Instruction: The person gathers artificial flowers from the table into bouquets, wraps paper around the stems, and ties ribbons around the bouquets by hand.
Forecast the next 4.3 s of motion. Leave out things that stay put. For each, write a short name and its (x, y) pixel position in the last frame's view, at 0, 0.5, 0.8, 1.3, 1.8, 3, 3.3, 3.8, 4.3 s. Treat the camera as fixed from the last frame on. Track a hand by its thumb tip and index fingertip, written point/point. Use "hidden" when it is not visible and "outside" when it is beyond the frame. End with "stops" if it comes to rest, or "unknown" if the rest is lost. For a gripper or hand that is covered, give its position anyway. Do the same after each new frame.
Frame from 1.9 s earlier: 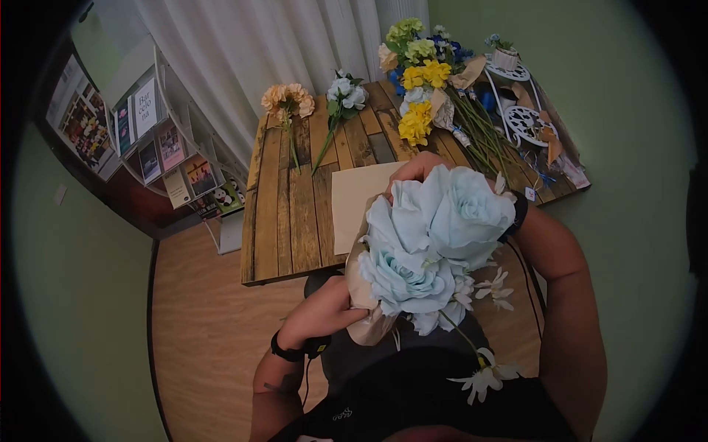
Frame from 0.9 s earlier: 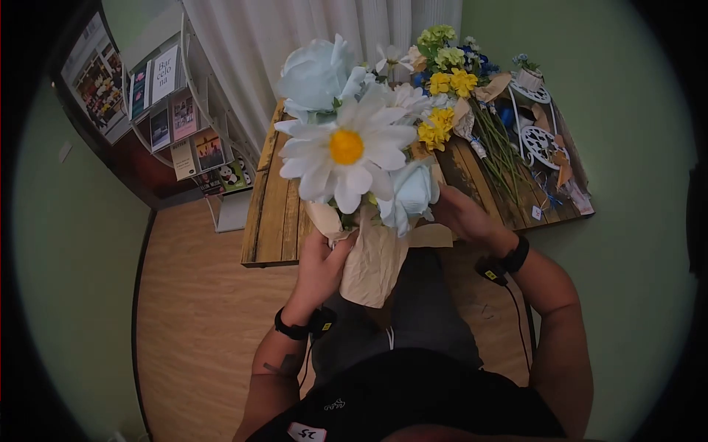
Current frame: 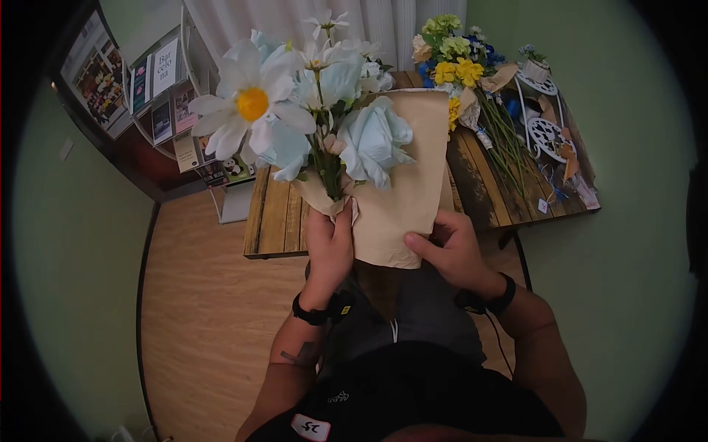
bouquet of pale blue roses and white daisies: (315, 116) (317, 112) (327, 107) (332, 108) (330, 100) (401, 151) (405, 150) (365, 142) (399, 148)
brown wrapping paper: (404, 193) (409, 183) (404, 184) (394, 189) (405, 192) (385, 245) (390, 245) (408, 230) (432, 222)
left hand: (353, 205)/(346, 186) (353, 203)/(353, 184) (354, 211)/(353, 189) (364, 214)/(355, 179) (350, 219)/(361, 193) (352, 243)/(363, 213) (352, 242)/(361, 213) (341, 236)/(353, 210) (373, 242)/(381, 229)
right hand: (411, 238)/(402, 218) (386, 241)/(380, 223) (394, 234)/(386, 209) (377, 235)/(375, 217) (435, 218)/(419, 198) (463, 187)/(459, 163) (464, 180)/(459, 164) (437, 235)/(423, 207) (383, 229)/(358, 225)

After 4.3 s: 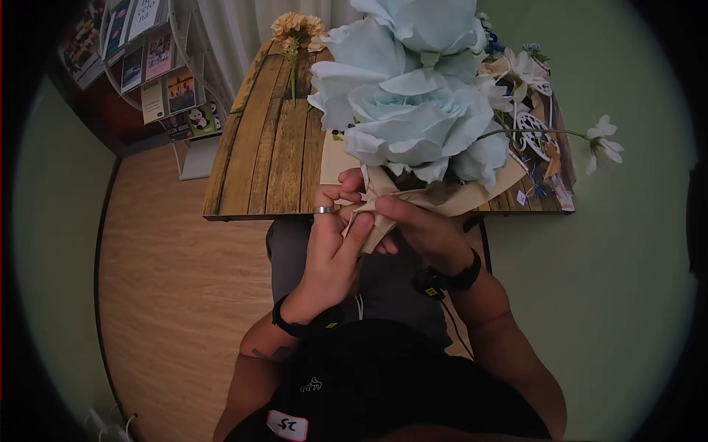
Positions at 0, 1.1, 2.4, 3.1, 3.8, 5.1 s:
bouquet of pale blue roses and white daisies: (412, 110) (377, 120) (353, 105) (220, 137) (249, 126) (257, 139)
brown wrapping paper: (437, 199) (457, 194) (430, 174) (270, 179) (299, 182) (314, 204)
thin blue ribbon: (537, 188) (537, 188) (537, 188) (537, 188) (540, 187) (582, 171)
left hand: (368, 214)/(376, 199) (376, 237)/(392, 220) (364, 224)/(372, 249) (261, 214)/(275, 228) (286, 216)/(300, 232) (298, 221)/(315, 238)
right hand: (383, 201)/(346, 192) (371, 212)/(361, 220) (380, 220)/(367, 225) (481, 218)/(475, 215) (541, 196)/(542, 199) (591, 167)/(587, 168)

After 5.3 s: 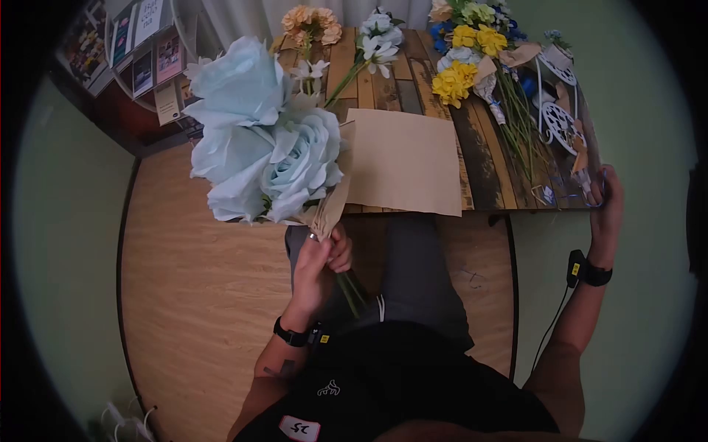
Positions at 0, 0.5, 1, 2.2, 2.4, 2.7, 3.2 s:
bouquet of pale blue roses and white daisies: (269, 144) (306, 134) (336, 117) (401, 133) (393, 132) (366, 124) (410, 135)
brown wrapping paper: (334, 199) (367, 195) (408, 180) (431, 214) (435, 215) (417, 196) (410, 212)
thin blue ribbon: (602, 193) (506, 169) (457, 188) (421, 238) (412, 235) (404, 231) (384, 224)
left hand: (324, 240)/(338, 239) (341, 235)/(362, 227) (362, 222)/(379, 204) (391, 232)/(407, 218) (390, 233)/(410, 221) (377, 227)/(387, 224) (391, 228)/(388, 225)
right hand: (605, 168)/(600, 171) (514, 158)/(511, 170) (444, 199)/(431, 205) (414, 247)/(403, 240) (420, 243)/(407, 235) (419, 248)/(415, 245) (401, 264)/(400, 249)

